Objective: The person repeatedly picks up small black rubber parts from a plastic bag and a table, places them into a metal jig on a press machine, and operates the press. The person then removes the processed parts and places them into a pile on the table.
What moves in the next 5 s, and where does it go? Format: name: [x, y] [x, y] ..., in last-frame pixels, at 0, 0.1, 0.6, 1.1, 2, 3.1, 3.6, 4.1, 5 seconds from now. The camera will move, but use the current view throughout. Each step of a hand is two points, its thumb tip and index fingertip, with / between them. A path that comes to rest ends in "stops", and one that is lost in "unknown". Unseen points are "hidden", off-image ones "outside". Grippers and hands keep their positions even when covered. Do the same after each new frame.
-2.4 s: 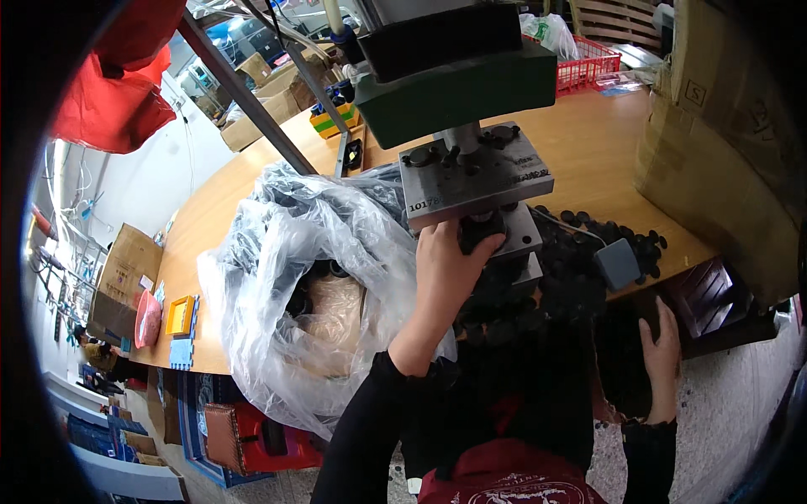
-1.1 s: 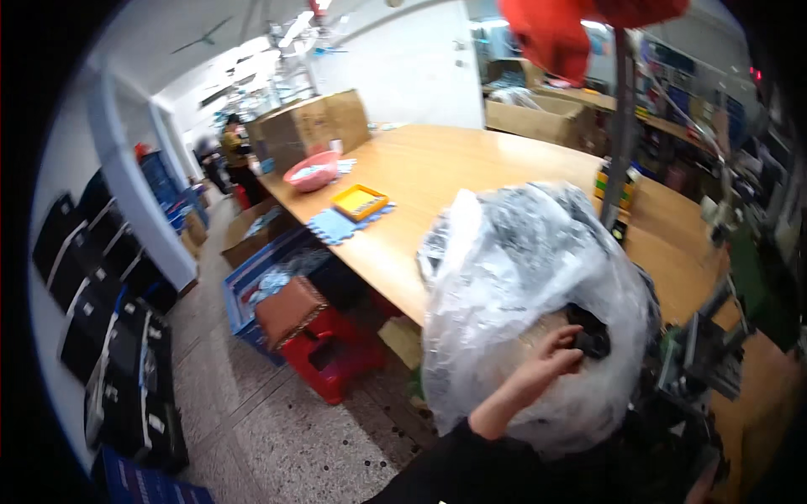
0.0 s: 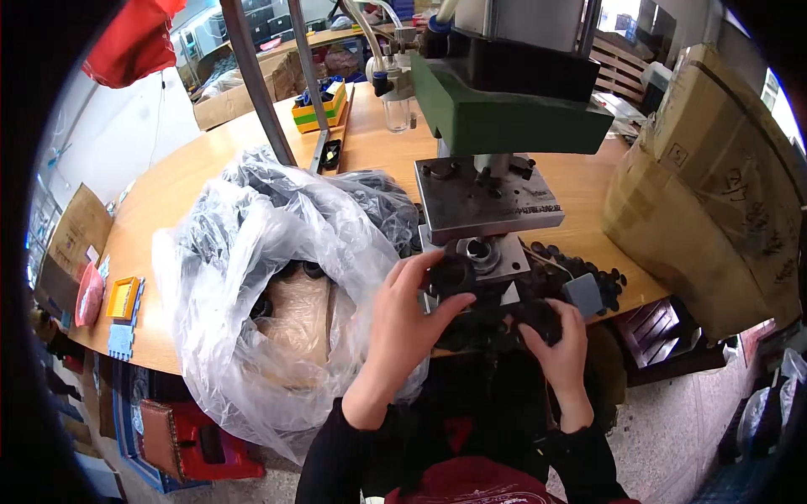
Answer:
black rubber wheel: [538, 321] [583, 358] hidden hidden hidden hidden hidden hidden hidden
black rubber wheel: [450, 277] [464, 258] [463, 247] [487, 237] [492, 252] [545, 263] hidden hidden hidden
black rubber wheel: hidden hidden hidden [318, 271] [311, 270] [438, 286] [426, 269] [458, 248] [464, 260]
left hand: [456, 300]/[430, 257] [482, 272]/[459, 236] [490, 257]/[464, 229] [498, 256]/[467, 227] [316, 283]/[300, 270] [448, 317]/[425, 259] [441, 295]/[416, 247] [478, 262]/[459, 227] [297, 292]/[282, 288]
right hand: [519, 322]/[545, 297] [571, 360]/[592, 342] [589, 347]/[599, 331] [582, 363]/[588, 350] [575, 302]/[583, 283] [534, 276]/[545, 254] [592, 359]/[617, 337] [587, 350]/[598, 332] [564, 297]/[574, 277]

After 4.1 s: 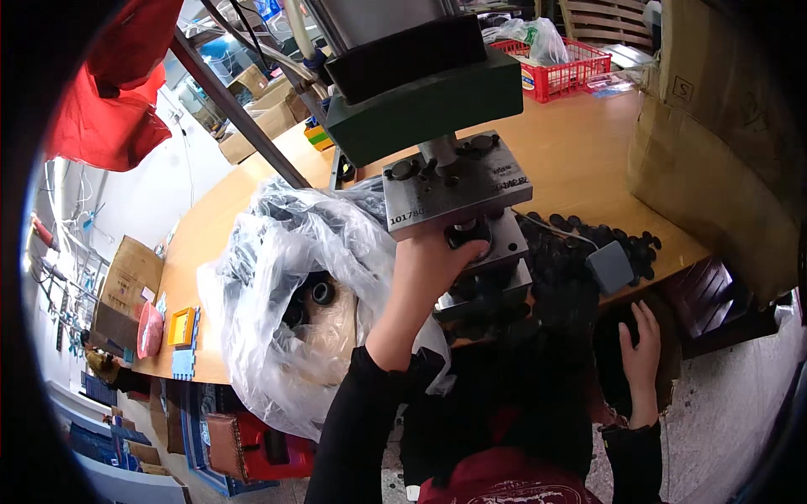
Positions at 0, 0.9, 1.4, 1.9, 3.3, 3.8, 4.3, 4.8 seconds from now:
black rubber wheel: [468, 234] [480, 244] [486, 233] [619, 323] hidden hidden hidden hidden
black rubber wheel: [323, 294] [326, 290] [359, 310] [458, 248] [493, 243] [545, 269] [532, 263] hidden
black rubber wheel: hidden hidden hidden hidden hidden [331, 286] [445, 248] [469, 242]
left hand: [482, 246]/[459, 215] [338, 296]/[324, 293] [369, 330]/[354, 280] [463, 265]/[443, 224] [356, 279]/[347, 271] [340, 289]/[328, 282] [454, 263]/[433, 230] [488, 250]/[465, 219]
right hand: [625, 326]/[637, 304] [586, 270]/[596, 248] [458, 239]/[487, 205] [607, 331]/[629, 306] [601, 274]/[611, 253] [506, 270]/[524, 235] [515, 274]/[539, 241] [612, 286]/[632, 256]

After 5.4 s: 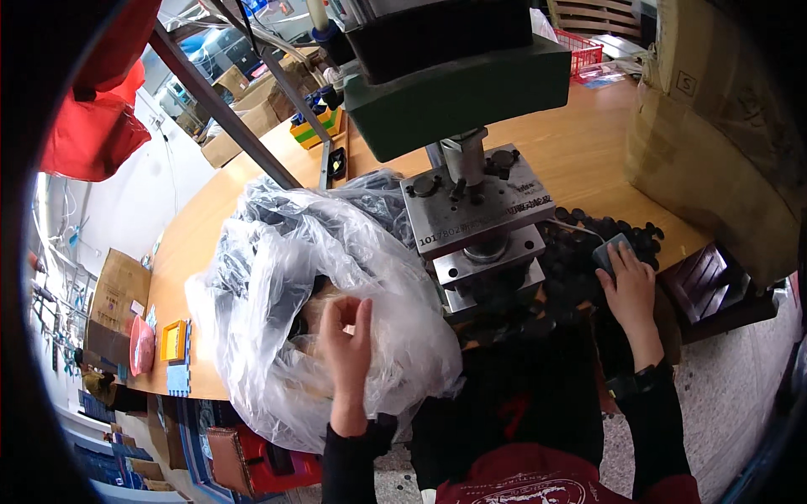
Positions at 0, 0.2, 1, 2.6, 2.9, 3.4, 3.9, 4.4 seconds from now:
black rubber wheel: [485, 246] [485, 246] [598, 289] hidden hidden hidden hidden hidden
black rubber wheel: hidden hidden [334, 329] [488, 235] [488, 235] [488, 235] [485, 236] [637, 315]
black rubber wheel: hidden hidden hidden [317, 313] [325, 300] [331, 324] [383, 345] [472, 246]
left hand: [368, 306]/[355, 298] [315, 297]/[302, 283] [343, 344]/[332, 301] [441, 294]/[415, 274] [339, 307]/[318, 299] [342, 327]/[318, 305] [388, 377]/[364, 318] [482, 261]/[455, 226]
right hand: [602, 270]/[614, 247] [590, 266]/[601, 240] [581, 301]/[603, 265] [591, 274]/[602, 250] [606, 260]/[613, 238] [606, 267]/[614, 244] [465, 243]/[485, 211] [630, 319]/[646, 298]

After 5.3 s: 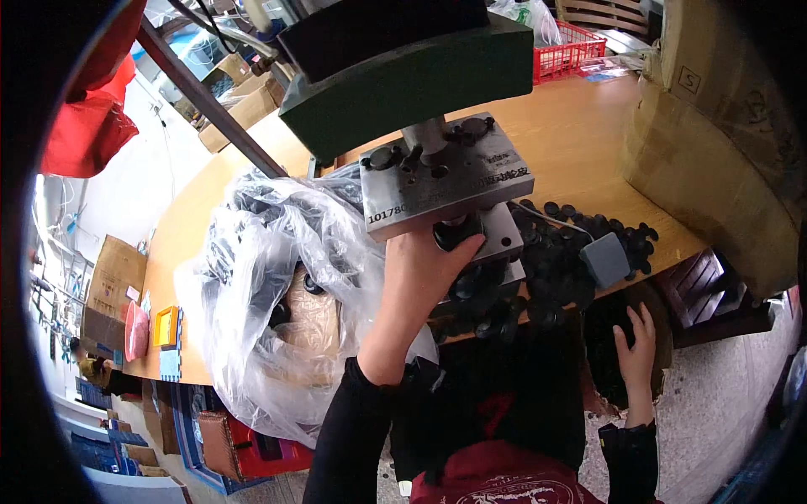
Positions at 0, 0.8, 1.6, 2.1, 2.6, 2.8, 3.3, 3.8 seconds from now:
black rubber wheel: [456, 231] [484, 227] [472, 225] [589, 311] hidden hidden hidden hidden
black rubber wheel: [313, 282] hidden [348, 328] [439, 241] [452, 237] [452, 236] [473, 232] [548, 263]
left hand: [478, 245]/[450, 212] [322, 290]/[311, 281] [356, 360]/[335, 292] [446, 265]/[432, 232] [463, 247]/[442, 214] [467, 248]/[446, 216] [341, 292]/[337, 287] [321, 305]/[309, 287]
right hand: [619, 330]/[630, 310] [586, 266]/[599, 240] [434, 237]/[463, 210] [573, 322]/[598, 290] [623, 343]/[658, 319] [626, 304]/[651, 274] [596, 270]/[608, 247] [535, 274]/[546, 241]

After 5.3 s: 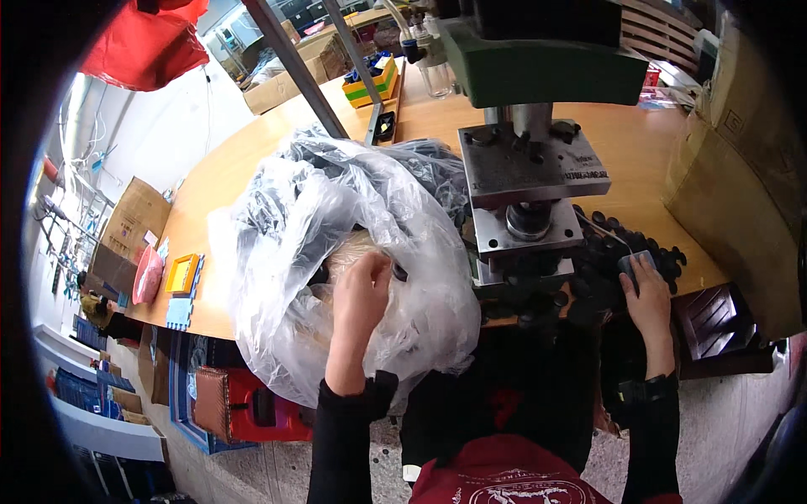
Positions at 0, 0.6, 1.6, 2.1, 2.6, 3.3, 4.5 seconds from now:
black rubber wheel: [528, 215] [568, 256] hidden hidden hidden hidden hidden
black rubber wheel: hidden [352, 278] [523, 210] [527, 214] [527, 214] [534, 207] [662, 365]
left hand: [404, 268]/[397, 256] [355, 277]/[355, 257] [530, 229]/[506, 198] [447, 274]/[430, 243] [382, 341]/[379, 327] [395, 379]/[395, 368] [471, 78]/[471, 67]
right hand: [626, 276]/[638, 259] [550, 245]/[572, 208] [653, 335]/[674, 314] [616, 272]/[631, 250] [613, 279]/[619, 263] [522, 218]/[555, 186] [650, 368]/[671, 350]

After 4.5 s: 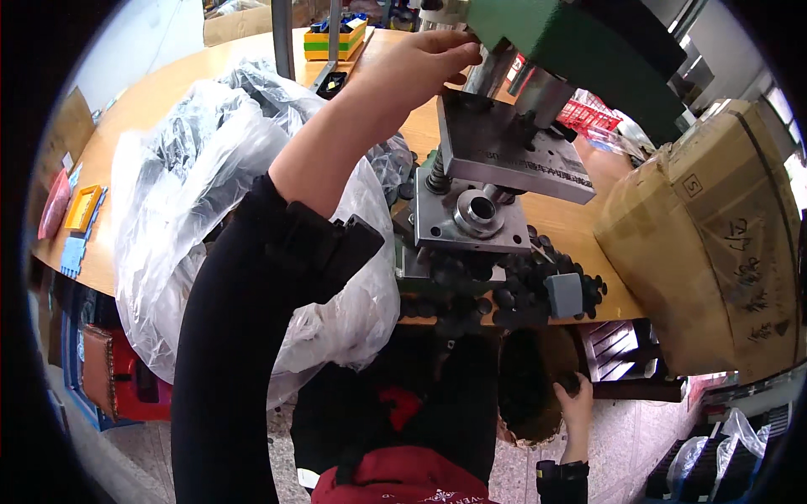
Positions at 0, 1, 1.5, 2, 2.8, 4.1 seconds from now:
left hand: [481, 53]/[476, 46] [498, 55]/[500, 47] [526, 76]/[531, 79] [523, 77]/[520, 67] [512, 72]/[522, 73] [508, 70]/[519, 73]
right hand: [556, 386]/[577, 371] [621, 273]/[633, 226] [622, 149]/[617, 140] [598, 148]/[606, 139] [570, 109]/[596, 112] [562, 111]/[588, 108]

